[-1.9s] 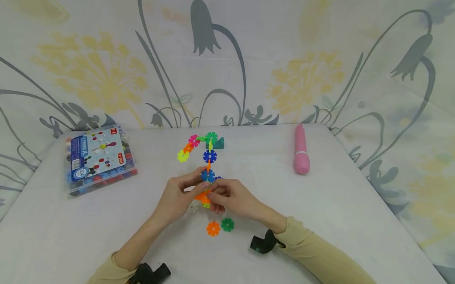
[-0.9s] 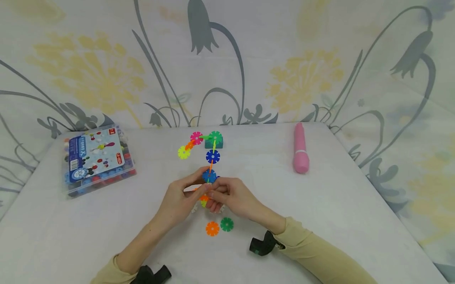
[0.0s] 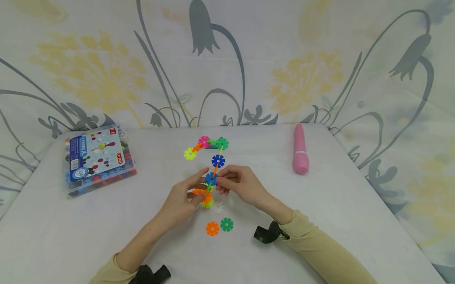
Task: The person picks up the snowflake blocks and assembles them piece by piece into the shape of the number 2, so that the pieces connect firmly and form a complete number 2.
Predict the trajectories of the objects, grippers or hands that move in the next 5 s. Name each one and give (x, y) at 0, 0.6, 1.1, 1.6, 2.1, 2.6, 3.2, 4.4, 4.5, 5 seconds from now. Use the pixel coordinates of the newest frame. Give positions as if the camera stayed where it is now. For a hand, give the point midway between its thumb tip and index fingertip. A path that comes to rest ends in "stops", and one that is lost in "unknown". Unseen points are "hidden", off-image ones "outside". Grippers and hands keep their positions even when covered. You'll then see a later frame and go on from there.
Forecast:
multicolored snowflake block assembly: (215, 169) (213, 165) (211, 164) (208, 163) stops
dark blue snowflake block: (217, 180) (217, 180) (218, 181) (220, 183) (206, 201) (202, 205) (203, 201) stops
right hand: (218, 180) (223, 174) (220, 181) (221, 181) (211, 197) (205, 200) (201, 203) stops

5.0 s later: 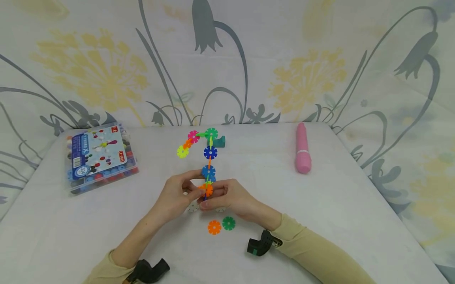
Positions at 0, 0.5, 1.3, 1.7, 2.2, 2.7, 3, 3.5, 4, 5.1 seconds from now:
multicolored snowflake block assembly: (210, 162) (217, 160) (215, 161) (220, 160) (223, 157) (223, 158) (223, 156) (216, 150) stops
dark blue snowflake block: (205, 198) (206, 197) (203, 198) (206, 196) (209, 193) (210, 193) (208, 190) (205, 185) (206, 184) hidden
green snowflake block: (229, 223) (229, 223) (229, 223) (229, 223) (229, 223) (229, 223) (229, 223) (229, 223) (221, 203) (203, 201)
left hand: (207, 182) (210, 182) (209, 181) (212, 181) (215, 187) (217, 188) (215, 185) (211, 181) stops
right hand: (203, 200) (206, 195) (208, 191) (216, 187) (219, 183) (219, 183) (218, 184) (230, 222) (222, 208) (206, 201)

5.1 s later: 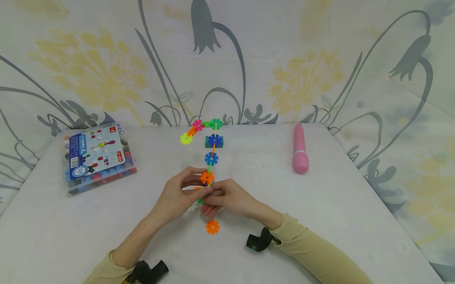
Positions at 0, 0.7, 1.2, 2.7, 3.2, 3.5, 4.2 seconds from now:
right hand: (204, 201) (207, 203) (208, 200) (212, 192) stops

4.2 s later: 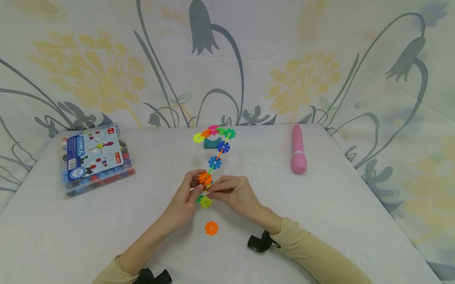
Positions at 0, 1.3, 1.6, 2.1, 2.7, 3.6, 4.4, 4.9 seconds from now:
green snowflake block: (200, 198) (195, 193) (195, 194) (195, 195) (196, 196) (195, 196) (189, 192) (187, 190)
white snowflake block: (205, 192) (191, 185) (191, 185) (191, 186) (192, 187) (192, 187) (192, 180) (190, 178)
orange snowflake block: (211, 228) (211, 227) (211, 228) (213, 190) (213, 188) (212, 189) (209, 189) (207, 187)
right hand: (209, 194) (213, 226) (214, 227) (217, 186) (216, 184) (214, 186) stops

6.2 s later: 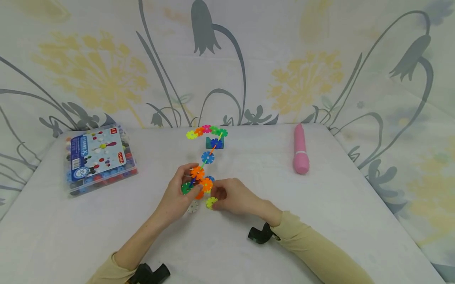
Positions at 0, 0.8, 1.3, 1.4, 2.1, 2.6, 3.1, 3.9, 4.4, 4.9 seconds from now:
yellow snowflake block: (211, 203) (218, 183) (218, 185) (217, 185) (217, 187) (217, 187) (216, 185) stops
yellow snowflake block: hidden hidden hidden hidden hidden hidden hidden (209, 187) (213, 190) (228, 182)
right hand: (215, 201) (220, 184) (220, 185) (219, 186) (219, 188) (218, 189) (219, 187) (210, 186) (216, 189) (230, 182)

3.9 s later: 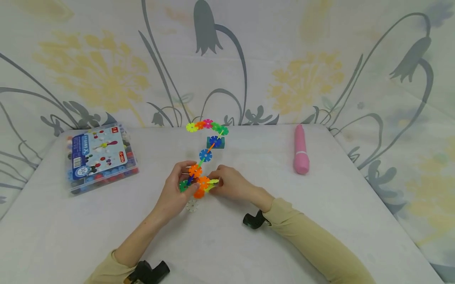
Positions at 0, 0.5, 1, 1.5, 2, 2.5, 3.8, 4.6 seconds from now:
yellow snowflake block: (210, 187) (214, 190) (228, 182) (225, 183) (225, 183) (224, 184) (222, 180) (216, 177)
right hand: (210, 186) (217, 188) (231, 182) (227, 181) (226, 183) (225, 184) (226, 175) (210, 180)

